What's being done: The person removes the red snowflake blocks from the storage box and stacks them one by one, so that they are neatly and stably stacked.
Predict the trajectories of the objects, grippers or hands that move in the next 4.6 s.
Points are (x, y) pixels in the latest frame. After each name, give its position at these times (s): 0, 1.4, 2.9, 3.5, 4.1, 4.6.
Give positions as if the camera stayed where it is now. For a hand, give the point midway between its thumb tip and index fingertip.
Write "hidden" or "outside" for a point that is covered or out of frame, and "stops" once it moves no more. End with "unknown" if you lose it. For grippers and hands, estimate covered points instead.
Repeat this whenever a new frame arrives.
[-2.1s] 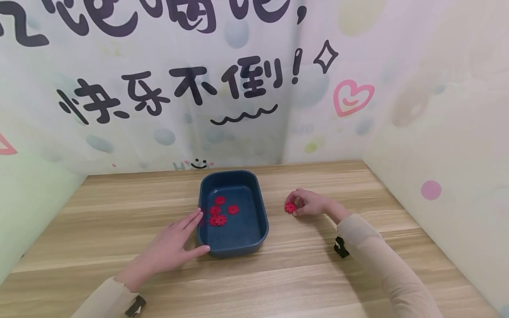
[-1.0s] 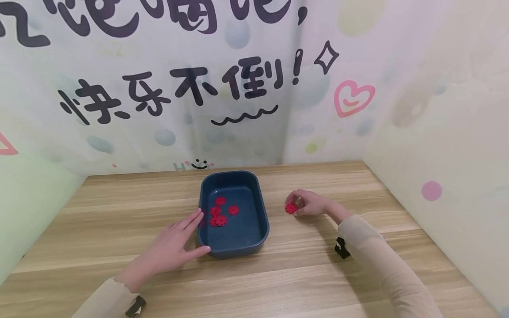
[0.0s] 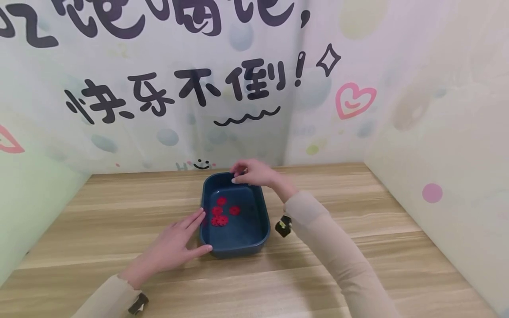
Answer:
right hand: (231, 177) (221, 198) (220, 202) stops

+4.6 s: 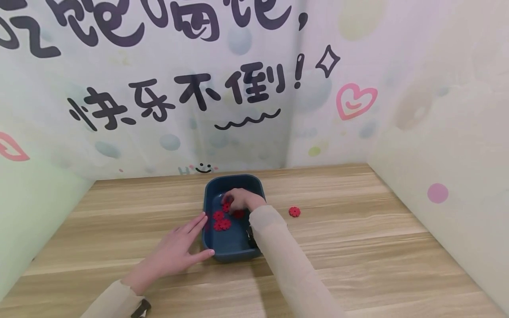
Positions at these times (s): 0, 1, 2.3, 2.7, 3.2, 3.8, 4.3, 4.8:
red snowflake block: (226, 208) (238, 175) (291, 204) (295, 207) stops
right hand: (224, 207) (235, 179) (289, 204) (293, 208) stops

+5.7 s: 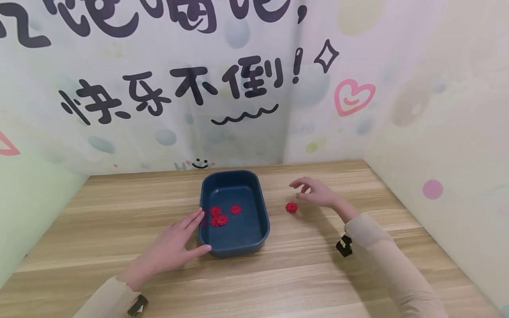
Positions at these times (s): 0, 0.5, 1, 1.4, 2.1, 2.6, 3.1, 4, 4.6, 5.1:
right hand: (291, 191) (246, 179) (215, 188) (215, 202) (212, 199) (213, 210) (215, 210) (219, 214) stops

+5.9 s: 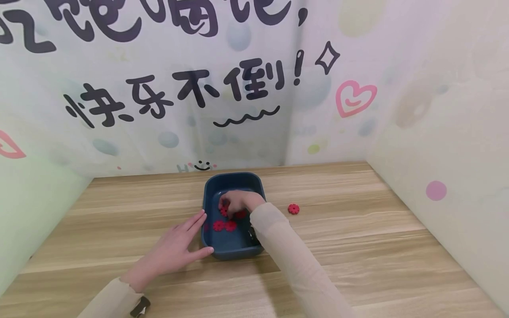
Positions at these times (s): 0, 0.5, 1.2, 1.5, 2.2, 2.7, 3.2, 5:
red snowflake block: (224, 211) (224, 211) (219, 197) (225, 183) (256, 184) (283, 197) (292, 203) (293, 206)
right hand: (223, 213) (223, 212) (217, 199) (222, 186) (253, 187) (280, 199) (290, 204) (291, 208)

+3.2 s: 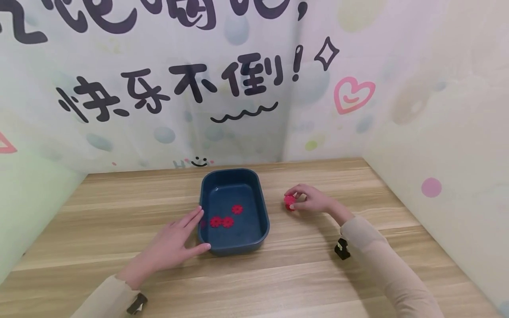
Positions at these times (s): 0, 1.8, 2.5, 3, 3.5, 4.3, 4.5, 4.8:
right hand: (287, 201) (289, 205) (288, 206) (289, 202) (270, 180) (215, 194) (214, 205) (214, 214)

